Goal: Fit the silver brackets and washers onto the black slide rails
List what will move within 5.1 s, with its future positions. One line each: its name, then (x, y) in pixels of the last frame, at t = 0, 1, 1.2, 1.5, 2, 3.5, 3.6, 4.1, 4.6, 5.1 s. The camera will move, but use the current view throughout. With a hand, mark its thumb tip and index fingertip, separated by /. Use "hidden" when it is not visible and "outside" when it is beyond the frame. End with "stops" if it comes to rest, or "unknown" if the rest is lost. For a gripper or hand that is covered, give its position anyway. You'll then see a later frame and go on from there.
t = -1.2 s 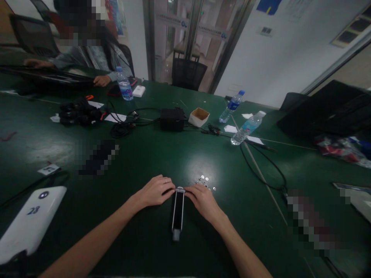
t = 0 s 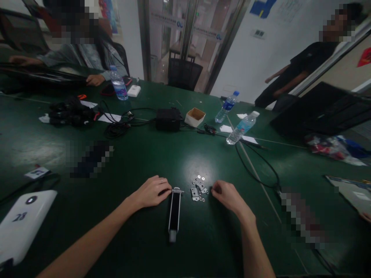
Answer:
small silver washer: (212, 190) (185, 193) stops
right hand: (214, 190)/(213, 192) (188, 194)/(183, 193) (187, 194)/(184, 193) (186, 194)/(183, 193) (185, 194)/(182, 192) (181, 195)/(181, 195) (181, 195)/(179, 192) (183, 196)/(181, 193) stops

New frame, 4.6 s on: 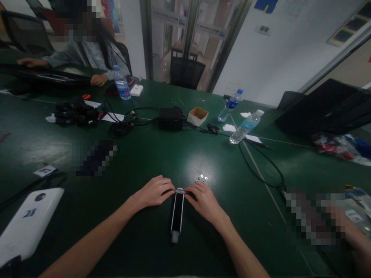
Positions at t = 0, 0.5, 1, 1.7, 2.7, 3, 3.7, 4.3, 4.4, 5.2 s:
small silver nut: hidden hidden hidden (206, 198) (189, 192) (188, 192) (188, 193) stops
right hand: (185, 195)/(183, 192) (187, 195)/(185, 193) (211, 185)/(208, 182) (209, 199)/(208, 200) (191, 194)/(188, 194) (192, 191)/(188, 193) (192, 195)/(186, 193) (188, 196)/(184, 192) stops

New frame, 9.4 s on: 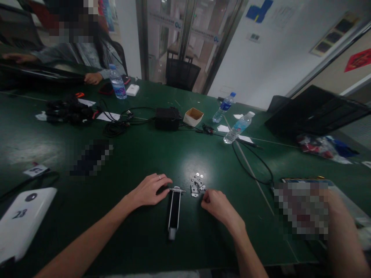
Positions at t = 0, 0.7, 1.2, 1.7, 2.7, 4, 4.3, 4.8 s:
small silver washer: (203, 199) (203, 200) (205, 203) (202, 206) (185, 191) (183, 191) stops
right hand: (206, 202)/(204, 203) (206, 202)/(203, 204) (209, 206)/(205, 206) (205, 209)/(203, 209) (188, 193)/(183, 192) (185, 194)/(181, 190) stops

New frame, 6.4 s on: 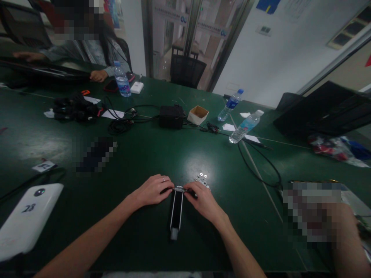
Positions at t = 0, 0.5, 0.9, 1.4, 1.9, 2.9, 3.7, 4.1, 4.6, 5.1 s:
silver metal brackets: hidden (198, 188) (198, 188) (198, 188) (198, 188) (199, 188) (214, 183) (219, 187) stops
right hand: (187, 193)/(182, 190) (210, 183)/(208, 181) (204, 195)/(201, 194) (205, 196)/(203, 197) (190, 193)/(185, 191) (197, 187)/(196, 180) (219, 179)/(218, 179) (222, 184)/(222, 185) (225, 181)/(224, 181) (202, 189)/(201, 190)

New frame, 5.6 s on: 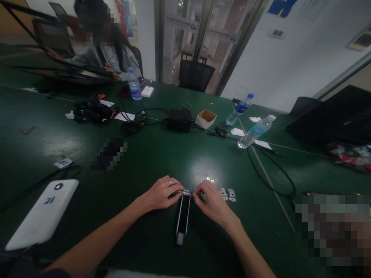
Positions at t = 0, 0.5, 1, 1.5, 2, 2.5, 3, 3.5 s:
left hand: (180, 194)/(184, 192) (183, 200)/(187, 200) (179, 198)/(182, 198) (175, 193)/(179, 192) (177, 194)/(180, 193) (179, 194)/(180, 192) (178, 195)/(181, 193) (175, 194)/(180, 189)
right hand: (195, 194)/(195, 196) (188, 198)/(187, 199) (189, 198)/(190, 198) (198, 197)/(197, 198) (196, 196)/(195, 198) (214, 197)/(212, 195) (212, 202)/(209, 201) (212, 201)/(204, 198)

